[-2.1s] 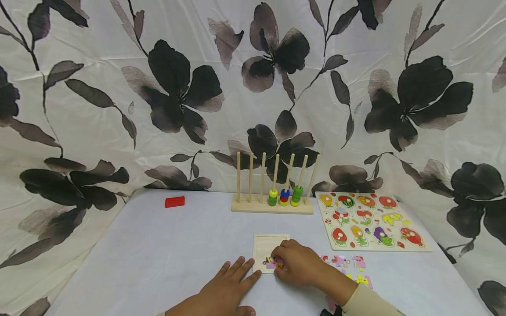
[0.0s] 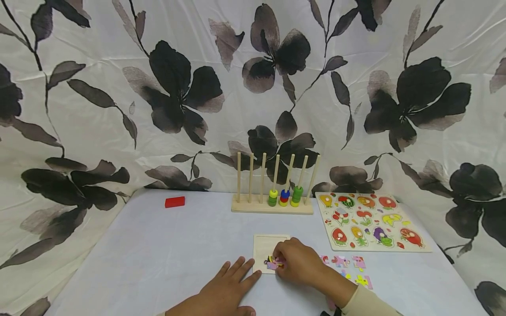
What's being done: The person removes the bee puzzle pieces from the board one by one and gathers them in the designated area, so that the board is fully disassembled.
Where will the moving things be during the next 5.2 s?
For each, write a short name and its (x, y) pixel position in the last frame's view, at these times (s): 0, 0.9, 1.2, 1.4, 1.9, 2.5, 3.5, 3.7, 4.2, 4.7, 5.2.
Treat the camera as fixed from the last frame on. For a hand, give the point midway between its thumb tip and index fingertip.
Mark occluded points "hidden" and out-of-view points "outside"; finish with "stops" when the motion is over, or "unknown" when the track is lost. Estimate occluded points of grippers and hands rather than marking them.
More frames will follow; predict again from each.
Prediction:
pink jigsaw piece with bee stripes: (273, 262) (302, 266) (312, 269) (319, 272) (335, 279) (350, 297) (352, 303) stops
right hand: (269, 263) (297, 267) (306, 270) (312, 272) (328, 281) (342, 296) (343, 302) (337, 297) (312, 272) (298, 266) (282, 264)

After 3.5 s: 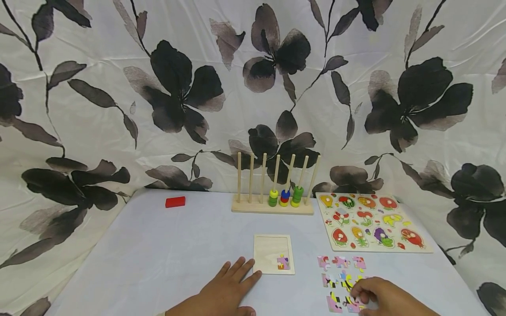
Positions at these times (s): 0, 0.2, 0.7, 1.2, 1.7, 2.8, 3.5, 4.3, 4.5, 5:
pink and orange corner jigsaw piece: (283, 263) (283, 263) (283, 263) (283, 263) (283, 263) (284, 262) (284, 262) (310, 267) (317, 269) (331, 277)
right hand: (343, 303) (337, 297) (312, 272) (298, 267) (282, 264) (274, 264) (276, 263) (299, 266) (306, 269) (319, 277)

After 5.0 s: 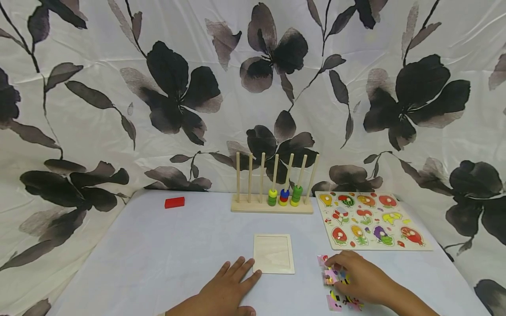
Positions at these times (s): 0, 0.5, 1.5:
pink and orange corner jigsaw piece: (330, 276) (344, 280) hidden
right hand: (319, 276) (331, 281) unknown

